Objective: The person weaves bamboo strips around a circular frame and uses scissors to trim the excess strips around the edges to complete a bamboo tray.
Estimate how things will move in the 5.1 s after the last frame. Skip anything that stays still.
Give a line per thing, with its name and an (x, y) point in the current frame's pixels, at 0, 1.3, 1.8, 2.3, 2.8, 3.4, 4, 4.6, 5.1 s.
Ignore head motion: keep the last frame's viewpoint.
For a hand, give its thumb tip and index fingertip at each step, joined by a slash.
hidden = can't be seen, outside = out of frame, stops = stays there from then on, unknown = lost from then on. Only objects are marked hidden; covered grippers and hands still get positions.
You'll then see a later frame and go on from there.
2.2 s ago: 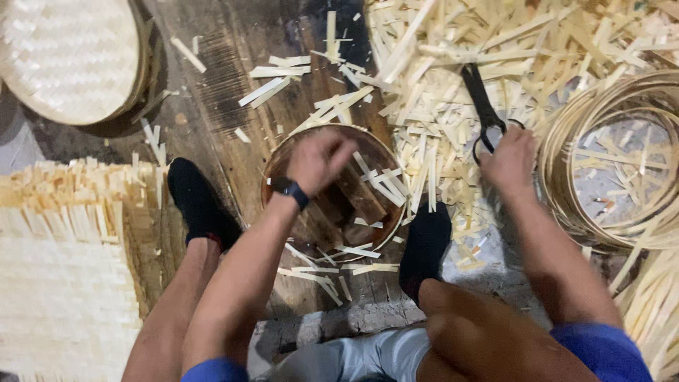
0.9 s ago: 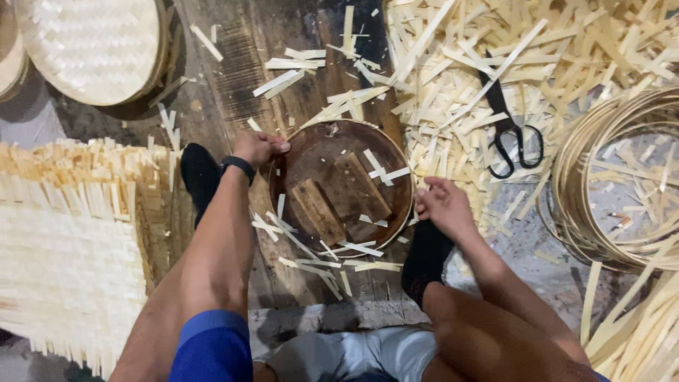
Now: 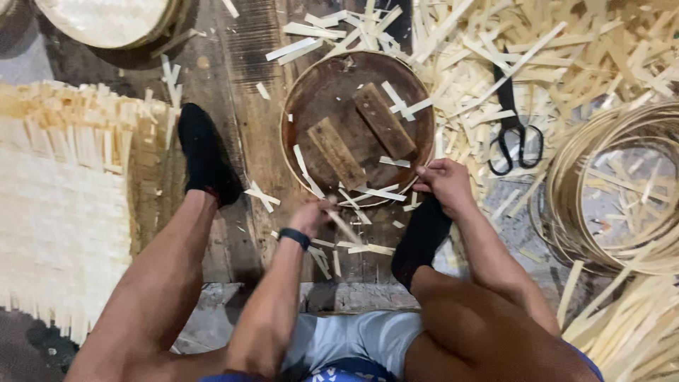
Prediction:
round dark wooden mold: (359, 129) (363, 102) (466, 179) (414, 124) (388, 112) (359, 100) stops
rimmed woven bamboo tray: (359, 129) (347, 100) (326, 69) (327, 89) (371, 105) (336, 16) outside outside outside
left hand: (329, 195)/(316, 195) (304, 143)/(292, 127) (251, 79)/(240, 50) (219, 43)/(233, 65) (389, 108)/(375, 78) (294, 125)/(308, 112) (150, 12)/outside (116, 60)/(92, 30) (119, 222)/(108, 213)
right hand: (422, 168)/(427, 167) (359, 124)/(377, 94) (490, 165)/(468, 141) (449, 149)/(414, 145) (436, 191)/(456, 170) (429, 192)/(440, 180) (427, 188)/(442, 176) (435, 181)/(447, 169) (378, 176)/(374, 182)

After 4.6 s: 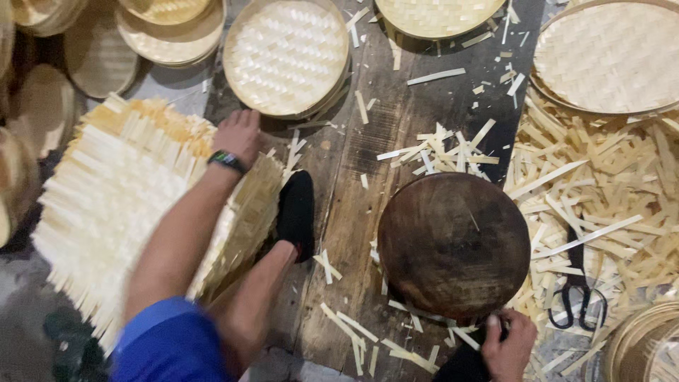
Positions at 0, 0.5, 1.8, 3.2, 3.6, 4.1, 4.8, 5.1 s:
round woven bamboo mat: (613, 55) (613, 55) (609, 42) (598, 257) (598, 249) outside (434, 210) (437, 217)
thin bamboo hoop: (613, 55) (613, 55) (600, 47) (626, 341) stops
left hand: (260, 140)/(255, 116) (189, 265)/(180, 254) (275, 246)/(273, 227) (345, 251)/(339, 224) (362, 250)/(354, 224) (347, 232)/(336, 206) (367, 211)/(361, 211) (375, 224)/(370, 223)
right hand: (489, 320)/(500, 311) (436, 298)/(427, 301) (628, 81)/(639, 97) outside (672, 276)/outside outside (507, 267)/(526, 245) (509, 220)/(512, 220)

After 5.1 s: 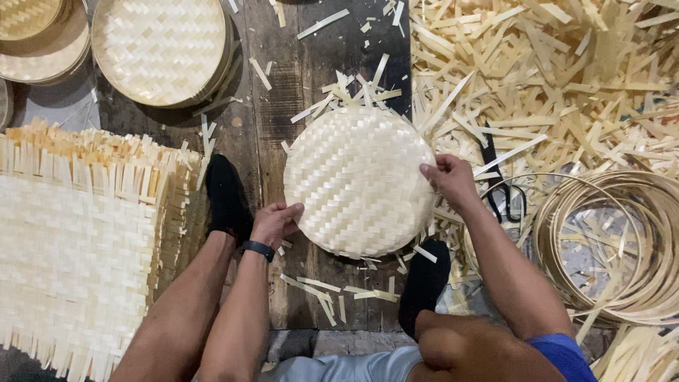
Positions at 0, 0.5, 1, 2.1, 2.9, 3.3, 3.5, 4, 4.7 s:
round woven bamboo mat: (361, 180) (361, 182) (361, 183) (341, 182) (355, 183) stops
thin bamboo hoop: (554, 242) (554, 242) (554, 242) (539, 242) (569, 157) (447, 83) (393, 70) (368, 101) (354, 160)
left hand: (298, 204)/(295, 204) (299, 212)/(299, 214) (299, 214)/(299, 213) (277, 196)/(275, 193) (387, 170)/(371, 139) (330, 190)/(345, 189) (394, 251)/(391, 235) (225, 138)/(249, 141) (240, 143)/(251, 161)
right hand: (421, 167)/(426, 166) (424, 156)/(426, 162) (425, 157)/(426, 161) (489, 203)/(504, 195) outside (641, 116)/(631, 98) (572, 88)/(516, 81) (502, 129)/(465, 136) (444, 154)/(440, 163)

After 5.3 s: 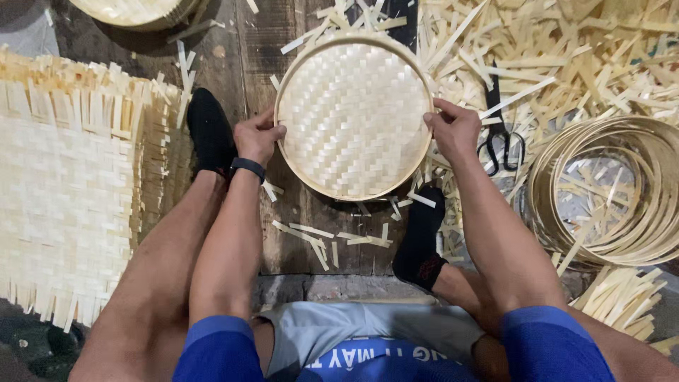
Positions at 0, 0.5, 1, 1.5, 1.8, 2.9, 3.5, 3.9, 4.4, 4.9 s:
round woven bamboo mat: (354, 116) (354, 116) (354, 116) (354, 116) (354, 116) (354, 116) (354, 116) (354, 116) (354, 116) (351, 133)
thin bamboo hoop: (354, 116) (358, 115) (359, 123) (358, 124) (361, 129) (367, 113) (363, 117) (361, 116) (363, 129) (351, 135)
left hand: (282, 131)/(274, 107) (285, 125)/(280, 116) (285, 133)/(280, 127) (286, 132)/(282, 125) (327, 70)/(322, 48) (366, 34)/(363, 34) (361, 36)/(359, 37) (363, 31)/(358, 37) (363, 45)/(353, 52) (268, 95)/(278, 110)
right hand: (428, 117)/(433, 104) (429, 115)/(435, 107) (433, 119)/(438, 111) (432, 121)/(436, 115) (399, 137)/(415, 119) (348, 215)/(351, 196) (365, 187)/(360, 199) (418, 76)/(426, 84) (423, 78)/(415, 96) (431, 89)/(422, 112)

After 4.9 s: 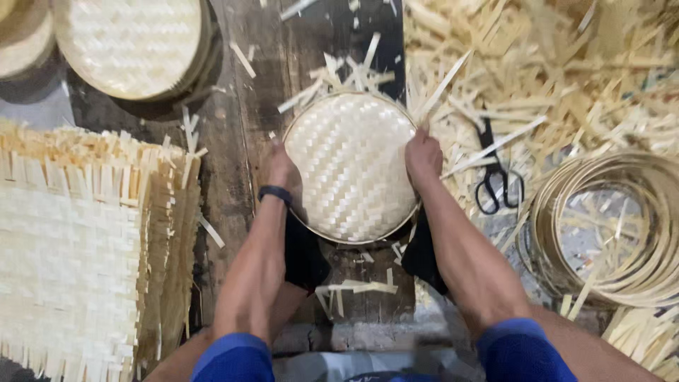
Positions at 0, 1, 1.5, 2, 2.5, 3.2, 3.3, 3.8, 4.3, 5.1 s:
round dark wooden mold: hidden (356, 158) (355, 166) (343, 157) (351, 175) (349, 169) (350, 165) (351, 158) (356, 162) (347, 170)
left hand: (275, 136)/(284, 147) (302, 159)/(292, 158) (304, 172)/(292, 177) (292, 181)/(274, 180) (323, 134)/(313, 123) (394, 114)/(382, 114) (390, 112)/(379, 101) (302, 217)/(304, 215) (291, 192)/(282, 189) (313, 90)/(315, 88)
right hand: (425, 123)/(419, 143) (435, 138)/(433, 133) (325, 191)/(338, 175) (382, 174)/(384, 162) (434, 184)/(441, 174) (413, 169)/(417, 171) (412, 171)/(417, 172) (409, 198)/(414, 198) (414, 199)/(418, 201) (474, 195)/(490, 188)

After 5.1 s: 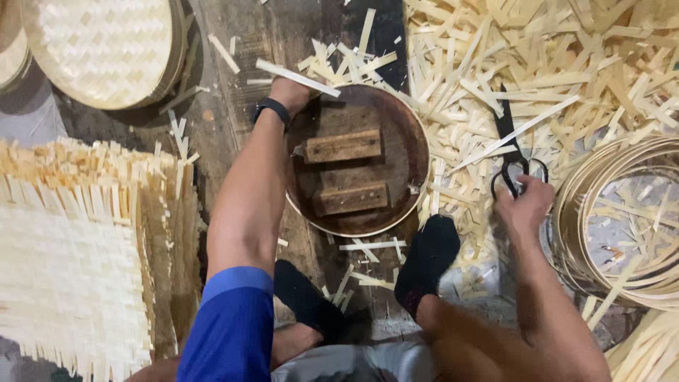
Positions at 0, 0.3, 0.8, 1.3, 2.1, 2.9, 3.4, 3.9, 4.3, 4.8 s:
black scissors: (512, 154) (511, 153) (513, 196) (466, 160) (460, 143) (469, 144) (487, 125) (529, 134) stops
round dark wooden mold: (355, 160) (355, 161) (357, 159) (377, 175) (375, 177) (369, 178) (368, 178) (363, 184) (363, 184) (372, 181)
thin bamboo hoop: (355, 160) (355, 161) (357, 159) (377, 175) (375, 177) (369, 178) (368, 178) (363, 184) (363, 184) (372, 181)
left hand: (312, 77)/(315, 74) (321, 87)/(312, 87) (353, 117)/(296, 132) (409, 154)/(371, 120) (411, 165)/(350, 137) (406, 189)/(369, 135) (405, 193)/(371, 135) (416, 130)/(407, 119) (415, 133)/(405, 125) (292, 189)/(287, 187)
right hand: (497, 188)/(517, 180) (506, 196)/(528, 178) (497, 221)/(518, 219) (475, 194)/(498, 181) (470, 170)/(498, 156) (479, 156)/(498, 158) (488, 152)/(511, 152) (431, 192)/(435, 189) (429, 188)/(433, 191) (448, 159)/(453, 159)

